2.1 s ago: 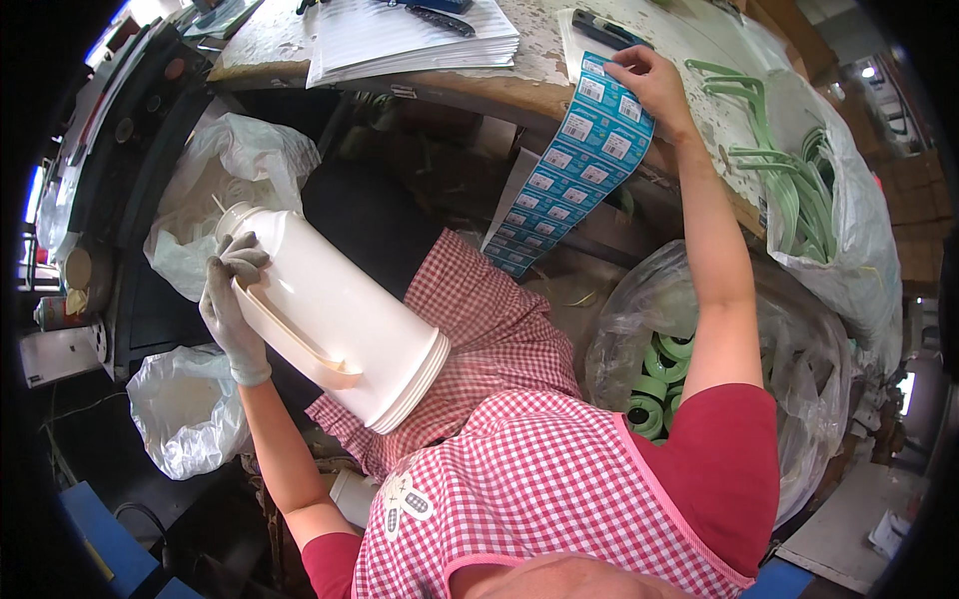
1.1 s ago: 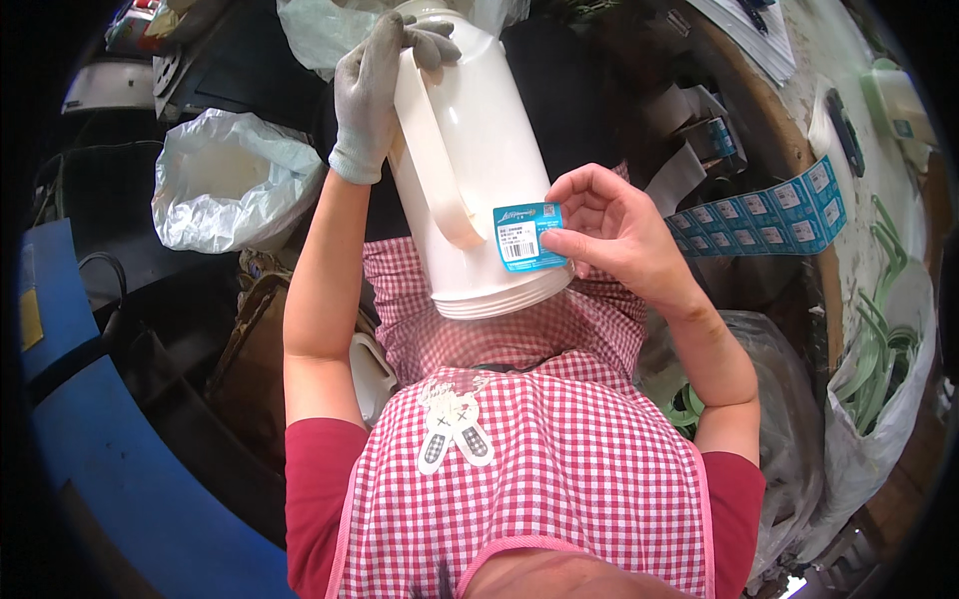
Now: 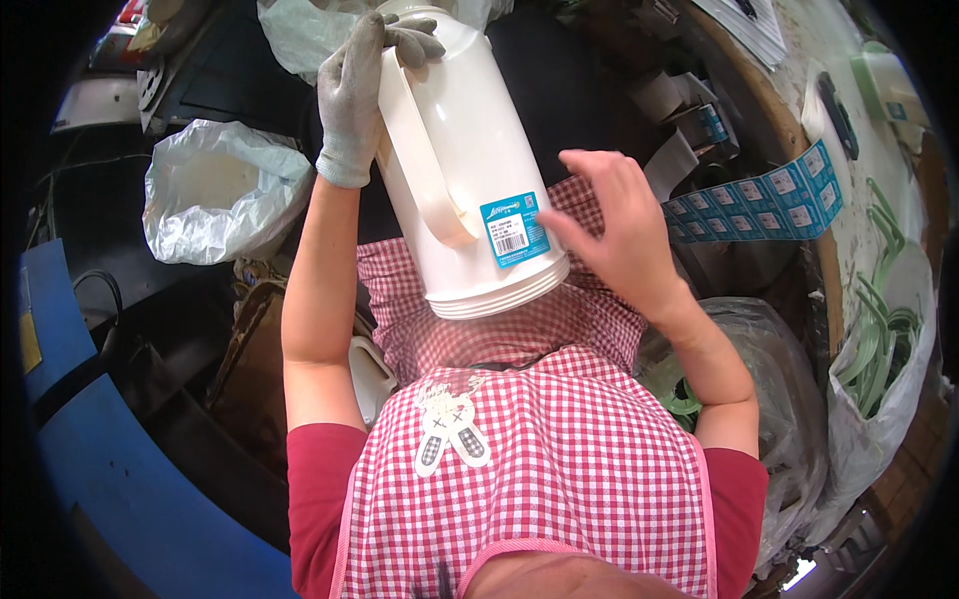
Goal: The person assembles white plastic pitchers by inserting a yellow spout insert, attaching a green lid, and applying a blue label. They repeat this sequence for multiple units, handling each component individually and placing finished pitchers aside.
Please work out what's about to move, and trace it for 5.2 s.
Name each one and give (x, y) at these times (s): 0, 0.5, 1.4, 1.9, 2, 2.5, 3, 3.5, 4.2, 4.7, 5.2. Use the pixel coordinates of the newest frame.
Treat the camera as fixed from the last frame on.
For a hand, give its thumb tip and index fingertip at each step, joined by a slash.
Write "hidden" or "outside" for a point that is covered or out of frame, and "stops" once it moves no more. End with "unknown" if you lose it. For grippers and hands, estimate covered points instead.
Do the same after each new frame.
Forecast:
white plastic pitcher: (465, 165) (459, 172) (568, 192) (157, 252) (159, 258) (183, 204) (224, 199) (270, 178) (255, 223) (264, 263) (282, 228)
blue barcode label: (514, 229) (515, 230) (409, 178) (317, 141) (269, 150) hidden hidden hidden hidden hidden hidden
translucent sealing ring: hidden hidden hidden hidden hidden hidden (499, 24) (452, 113) (396, 256) (448, 146) (415, 141)
left hand: (362, 24)/(414, 60) (378, 18)/(429, 61) outside (70, 440)/(45, 274) (80, 432)/(60, 321) (211, 255)/(124, 203) (277, 239)/(145, 175) (353, 211)/(233, 130) (320, 146)/(234, 127) (319, 242)/(216, 232) (364, 238)/(243, 179)
right hand: (534, 241)/(550, 171) (500, 352)/(509, 239) (569, 33)/(596, 39) unknown

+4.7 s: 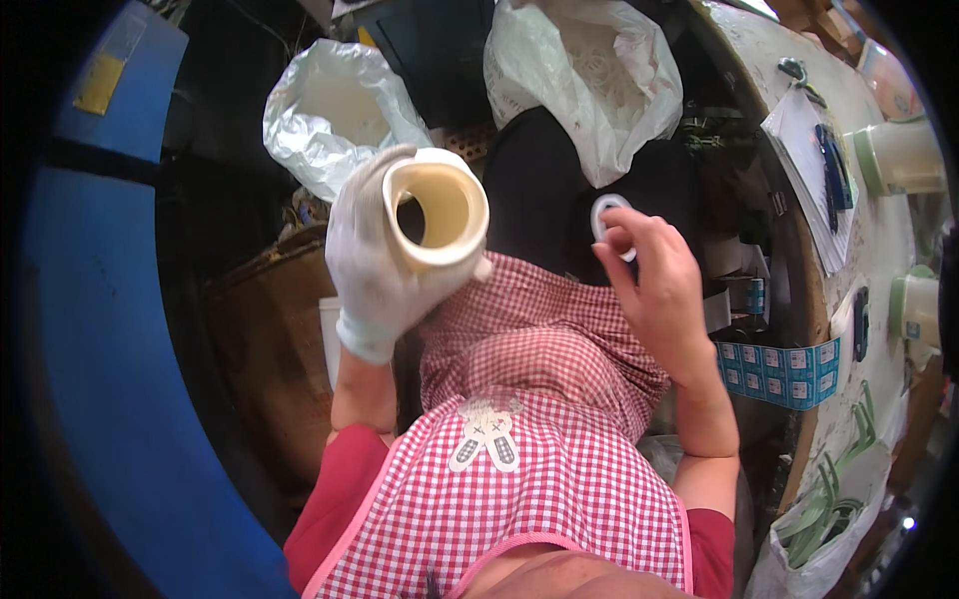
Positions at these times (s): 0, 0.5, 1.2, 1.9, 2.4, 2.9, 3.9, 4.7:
white plastic pitcher: (432, 217) (507, 208) (511, 214) (583, 210) (565, 235) (568, 237) (601, 227) (585, 223)
translucent sealing ring: (613, 226) (663, 230) hidden hidden hidden hidden hidden hidden
small logo sticker: hidden hidden hidden hidden hidden (810, 131) (621, 185) (592, 196)
left hand: (480, 232)/(416, 161) (545, 256)/(523, 154) (566, 301)/(570, 201) (526, 20)/(519, 39) (620, 81)/(590, 92) (631, 88)/(601, 96) (594, 168)/(608, 115) (628, 63)/(614, 71)
right hand: (603, 252)/(600, 233) (635, 288)/(643, 218) (580, 318)/(564, 306) (817, 155)/(821, 152) (807, 127)/(817, 137) (807, 124)/(817, 136) (631, 185)/(648, 208) (805, 191)/(813, 196)

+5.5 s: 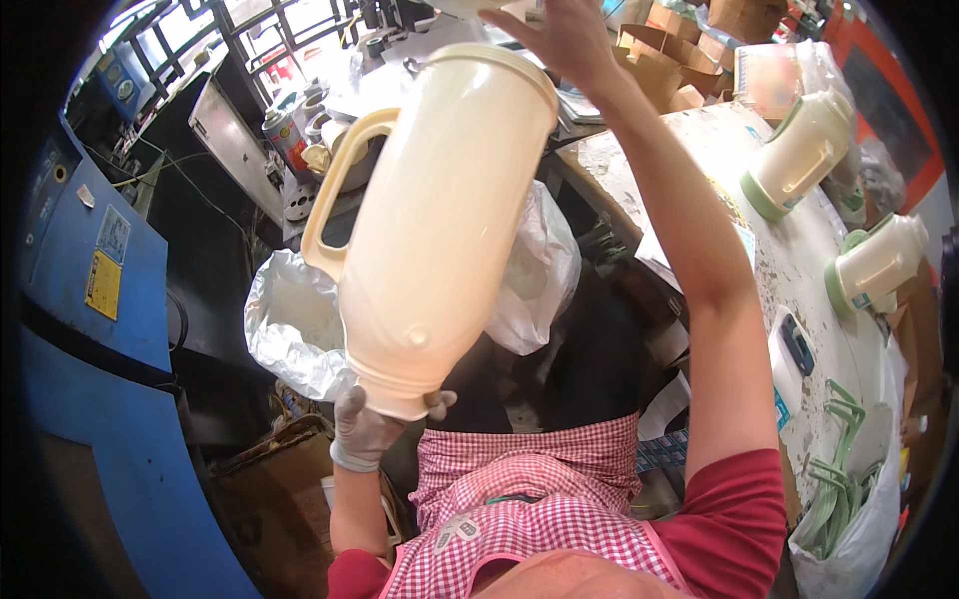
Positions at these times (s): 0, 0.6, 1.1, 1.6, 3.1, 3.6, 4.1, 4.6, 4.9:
white plastic pitcher: (442, 225) (624, 326) (526, 289) (588, 279) (550, 427) (559, 450) (554, 457) (571, 417) (559, 408)
blue barcode label: hidden (497, 388) (482, 354) (504, 325) (476, 408) hidden hidden hidden (515, 363)
clear bottle with yellow cap: (479, 7) (524, 48) hidden hidden hidden hidden hidden hidden hidden
round green screw-on lid: hidden hidden hidden hidden (565, 236) (533, 339) (523, 350) (582, 312) (588, 297)
left hand: (348, 389)/(416, 347) (546, 14)/(557, 12) (470, 12)/(495, 10) (365, 325)/(380, 309) (428, 268)/(501, 248) (460, 348)/(434, 272) (472, 359)/(437, 280) (554, 310)/(540, 259) (534, 253)/(548, 253)
right hand: (493, 3)/outside (775, 247)/(766, 221) (512, 171)/(518, 126) (641, 227)/(657, 186) (686, 290)/(615, 235) (603, 395)/(582, 276) (541, 449)/(608, 356) (574, 371)/(619, 297) (578, 337)/(612, 280)

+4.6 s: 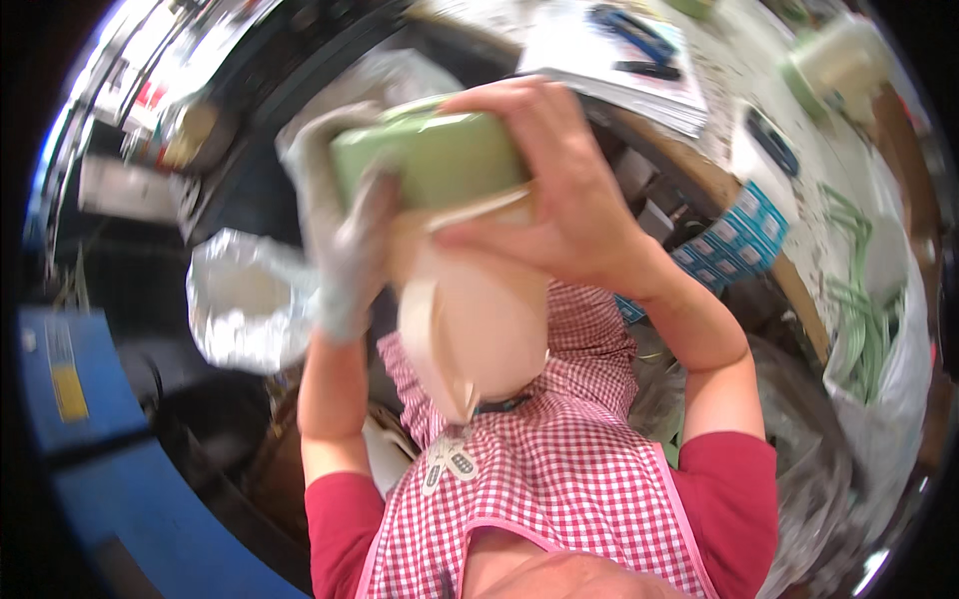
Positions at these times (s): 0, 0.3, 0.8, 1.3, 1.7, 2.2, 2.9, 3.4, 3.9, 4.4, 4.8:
white plastic pitcher: (472, 292) (477, 282) (524, 251) (326, 313) (404, 265) (453, 285) (418, 304) (421, 339) (428, 334) (428, 333) (435, 326)
blue barcode label: hidden (402, 249) (467, 150) hidden hidden hidden hidden hidden hidden hidden hidden
round green screw-on lid: (430, 154) (451, 137) (542, 96) (428, 233) (440, 254) (455, 283) hidden hidden hidden hidden hidden
green U-shaped handle: hidden hidden hidden (842, 287) (869, 177) (819, 137) (442, 50) (457, 66) (469, 82) (450, 139) (484, 119)
left hand: (385, 168)/(368, 120) (364, 118)/(391, 111) (474, 298)/(456, 234) (328, 251)/(317, 219) (318, 204)/(328, 174) (390, 175)/(401, 178) (249, 198)/(354, 166) (266, 218)/(345, 188) (257, 260)/(310, 212) (247, 310)/(295, 257) (335, 459)/(289, 295)
right hand: (452, 231)/(463, 113) (456, 188)/(464, 101) (527, 144)/(565, 61) (850, 284)/(853, 270) (865, 199)/(870, 198) (903, 188)/(908, 190) (641, 200)/(600, 199) (593, 238)/(568, 232) (598, 245)/(573, 240) (539, 191)/(523, 139) (526, 151)/(494, 144)

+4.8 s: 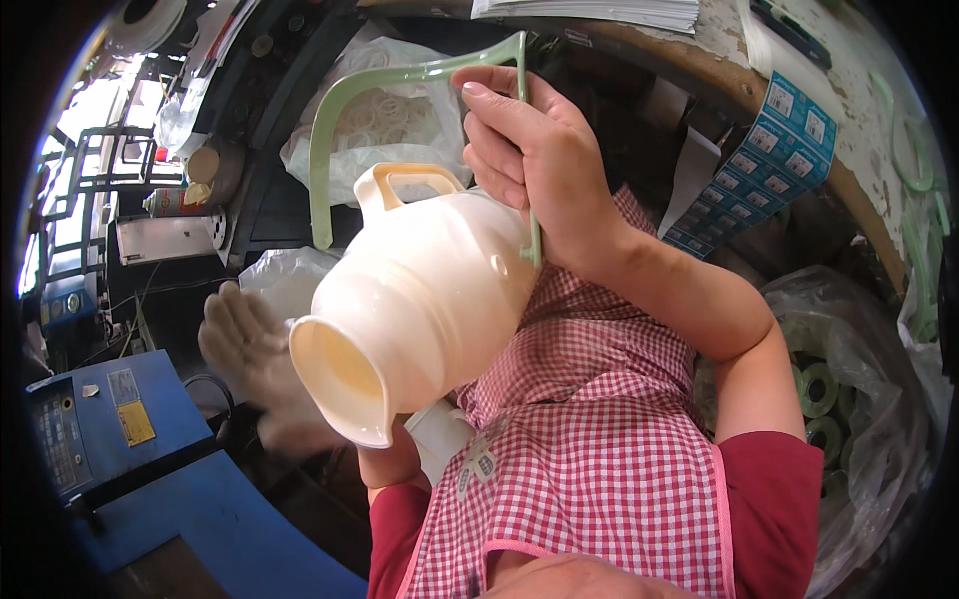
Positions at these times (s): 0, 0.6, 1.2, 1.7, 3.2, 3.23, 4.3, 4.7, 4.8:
white plastic pitcher: (420, 299) (489, 312) (663, 196) (441, 319) hidden hidden hidden hidden hidden
white plastic pitcher: hidden hidden hidden hidden (361, 420) (341, 417) (465, 199) (464, 208) (466, 210)
blue barcode label: hidden hidden hidden hidden hidden hidden (647, 263) (508, 236) (503, 238)
strip of blue labels: (761, 168) (761, 168) (761, 168) (761, 168) (761, 168) (783, 174) (712, 166) stops
green U-shaped handle: (420, 70) (323, 106) (324, 180) (163, 178) hidden hidden hidden hidden hidden
left hand: (302, 445)/(253, 295) (314, 427)/(322, 266) (356, 245)/(388, 210) (257, 272)/(283, 229) (360, 415)/(353, 411) (347, 415)/(340, 410) (544, 273)/(556, 243) (557, 271)/(556, 238) (570, 275)/(561, 240)
right hand: (476, 88)/(443, 93) (449, 125)/(410, 128) (503, 94)/(454, 98) (359, 175)/(331, 157) (823, 189)/(818, 195) (839, 175)/(829, 179) (662, 265)/(675, 253) (506, 222)/(507, 202) (501, 221)/(502, 202)

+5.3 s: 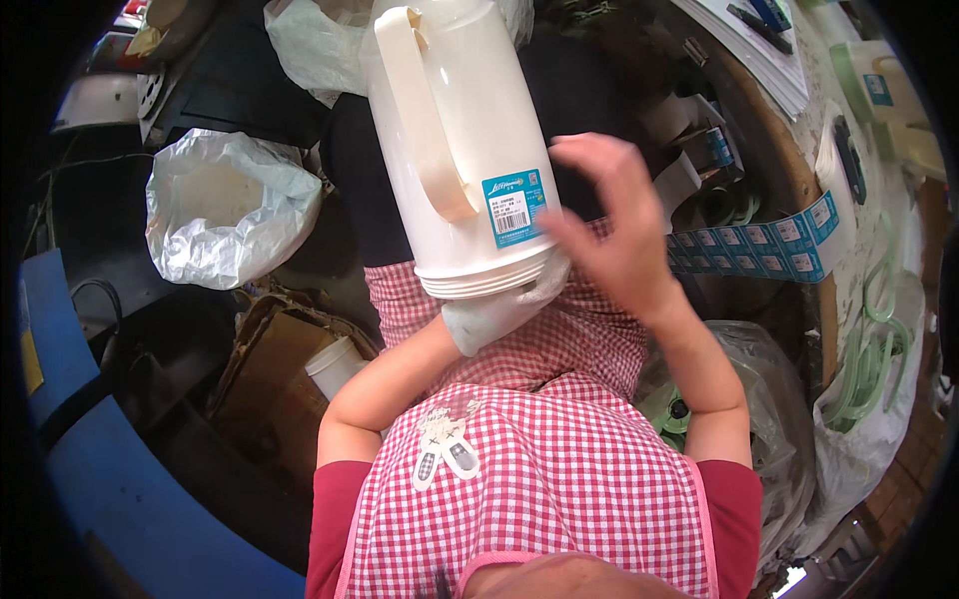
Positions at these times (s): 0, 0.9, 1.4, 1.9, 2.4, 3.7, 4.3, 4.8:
white plastic pitcher: (462, 147) (449, 182) (276, 244) (169, 267) (243, 246) (311, 289) (198, 350) (427, 186)
blue barcode label: (515, 207) (540, 310) (497, 334) (250, 172) hidden hidden (359, 218) hidden
left hand: (551, 281)/(559, 233) (225, 191)/(307, 173) (110, 267)/(161, 136) (117, 334)/(87, 296) (346, 276)/(194, 206) (457, 317)/(337, 242) (128, 383)/(87, 299) (242, 11)/(268, 41)
right hand: (528, 233)/(550, 159) (363, 25)/(392, 49) outside outside (406, 101)/(360, 74) (458, 327)/(415, 308) (764, 36)/(761, 6) outside

